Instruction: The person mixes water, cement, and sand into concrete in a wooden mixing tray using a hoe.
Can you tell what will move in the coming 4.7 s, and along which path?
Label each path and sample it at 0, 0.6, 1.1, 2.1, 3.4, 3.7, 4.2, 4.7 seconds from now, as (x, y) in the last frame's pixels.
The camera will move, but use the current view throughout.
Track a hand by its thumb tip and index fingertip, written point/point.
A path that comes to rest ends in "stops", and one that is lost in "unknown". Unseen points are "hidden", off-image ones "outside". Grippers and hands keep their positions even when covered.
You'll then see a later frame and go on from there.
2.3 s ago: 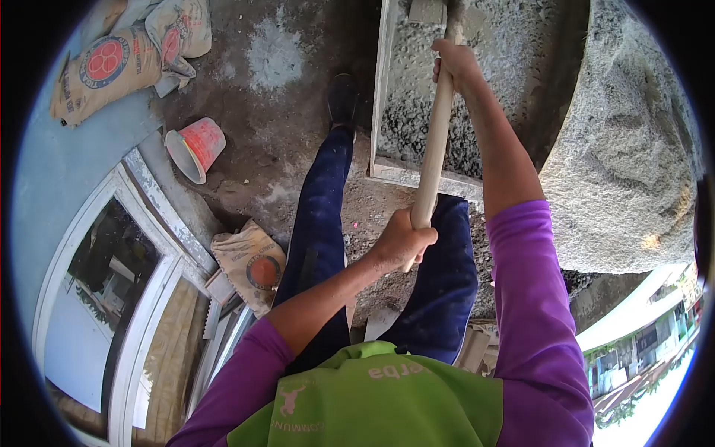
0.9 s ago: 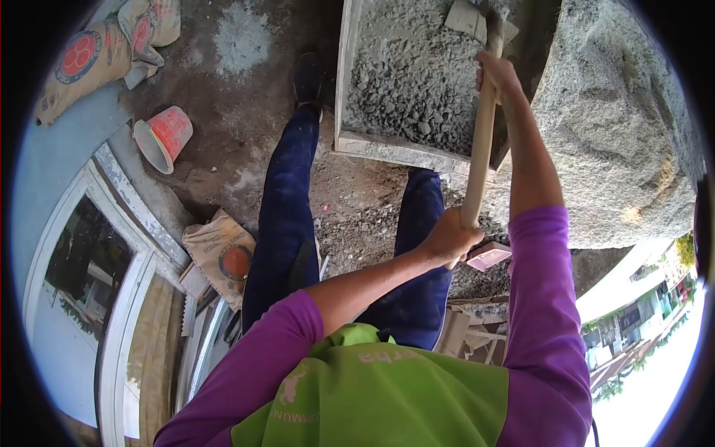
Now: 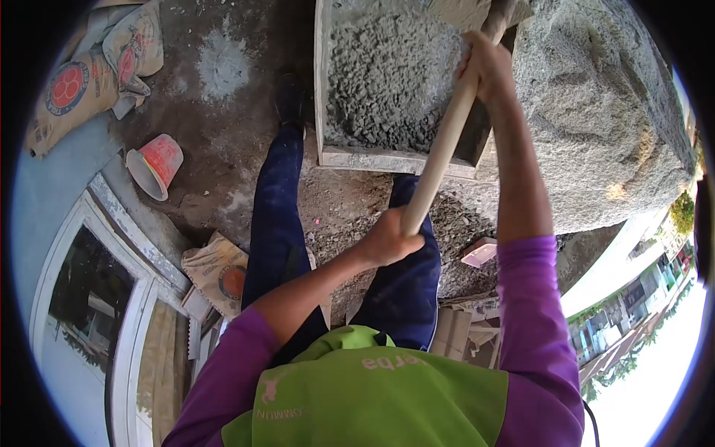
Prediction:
hoe with long wooden handle: (460, 106) (450, 172) (393, 144) (343, 161) (396, 117) (438, 92) (383, 141) (386, 86)
left hand: (420, 239)/(413, 233) (441, 282)/(434, 276) (318, 288)/(317, 271) (271, 286)/(267, 270) (315, 271)/(314, 244) (420, 201)/(414, 195) (336, 245)/(330, 233) (234, 191)/(235, 173)
right hand: (464, 36)/(466, 49) (445, 118)/(447, 124) (420, 73)/(418, 81) (379, 92)/(373, 96) (421, 48)/(417, 56) (435, 28)/(437, 37) (401, 91)/(403, 98) (427, 47)/(416, 51)

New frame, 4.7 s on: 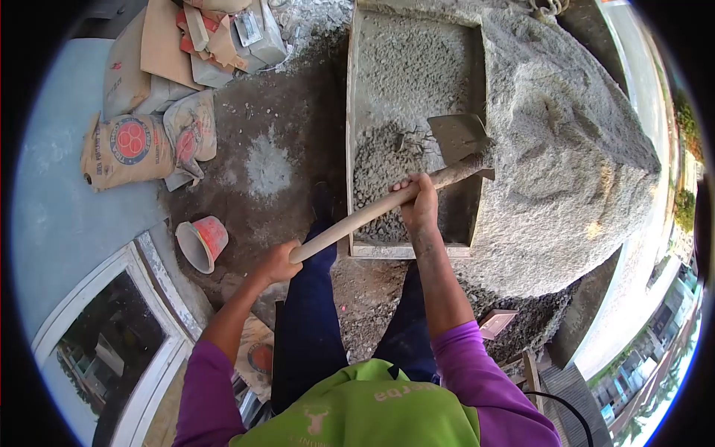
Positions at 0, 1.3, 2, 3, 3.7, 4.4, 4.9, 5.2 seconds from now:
hoe with long wooden handle: (397, 199) (178, 277) (127, 196) hidden hidden hidden outside outside
left hand: (300, 264)/(300, 252) (163, 309)/(163, 306) (106, 245)/(106, 243) unknown
right hand: (417, 173)/(412, 176) (360, 384)/(357, 382) (349, 330)/(346, 331) (454, 71)/(446, 80) (382, 73)/(375, 78) outside outside outside

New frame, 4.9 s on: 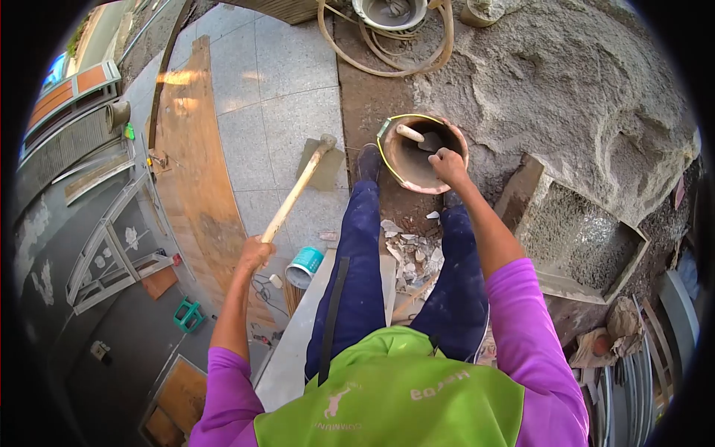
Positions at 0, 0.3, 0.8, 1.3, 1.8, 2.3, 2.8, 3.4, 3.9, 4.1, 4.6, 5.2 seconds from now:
hoe with long wooden handle: (295, 192) (301, 169) (299, 170) (304, 169) (314, 168) (310, 172) (312, 172) (340, 175) (479, 252) (532, 279) (560, 337) (551, 297)
red bucket with yellow handle: (423, 153) (423, 153) (423, 153) (432, 159) (444, 173) (428, 157) (421, 157) (465, 203) (459, 206) stops
trowel with wooden handle: (422, 139) (416, 137) (377, 126) (361, 91) stops
left hand: (273, 248)/(270, 247) (269, 222)/(266, 220) (263, 223)/(260, 221) (266, 222)/(263, 222) (277, 219)/(273, 219) (275, 221)/(270, 222) (275, 220)/(273, 219) (293, 229)/(289, 224) (412, 377)/(406, 373) (433, 440)/(433, 413) (514, 366)/(516, 358) (545, 345)/(542, 336)
right hand: (431, 157)/(435, 161) (405, 140)/(414, 132) (363, 128)/(364, 124) (381, 123)/(388, 124) (417, 166)/(422, 166) (388, 150)/(392, 158) (426, 183)/(424, 188) (465, 234)/(466, 233) (480, 252)/(475, 249) (565, 286)/(538, 277) (584, 316)/(578, 314) (559, 257)/(556, 259)

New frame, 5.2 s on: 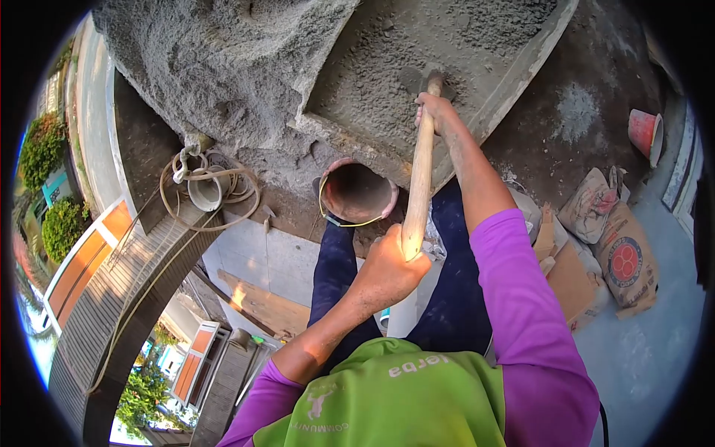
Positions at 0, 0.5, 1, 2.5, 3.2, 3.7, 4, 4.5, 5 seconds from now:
hoe with long wooden handle: (422, 162) (461, 184) (325, 309) (423, 144) (433, 232) (319, 281) (325, 280) (486, 124) (413, 168)
left hand: (421, 255)/(407, 248) (469, 320)/(438, 296) (277, 407)/(274, 387) (429, 232)/(419, 226) (400, 402)/(386, 376) (293, 346)/(292, 338) (296, 349)/(293, 344) (469, 238)/(445, 229) (409, 262)/(399, 255)
right hand: (416, 98)/(419, 103) (436, 97)/(444, 101) (372, 200)/(377, 205) (406, 88)/(410, 91) (410, 109)/(421, 114) (335, 230)/(339, 230) (335, 233)/(337, 236) (490, 42)/(492, 48) (402, 106)/(408, 109)

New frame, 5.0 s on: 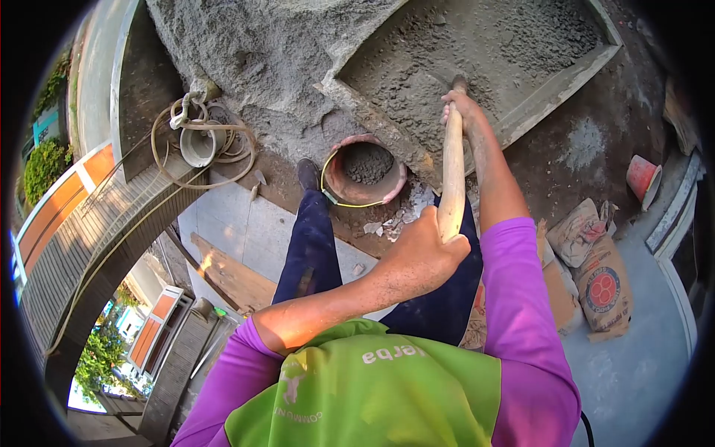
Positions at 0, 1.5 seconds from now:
hoe with long wooden handle: (454, 154) (324, 232)
left hand: (458, 243)/(440, 235) (254, 303)/(259, 293)
right hand: (442, 95)/(447, 99) (346, 195)/(347, 198)

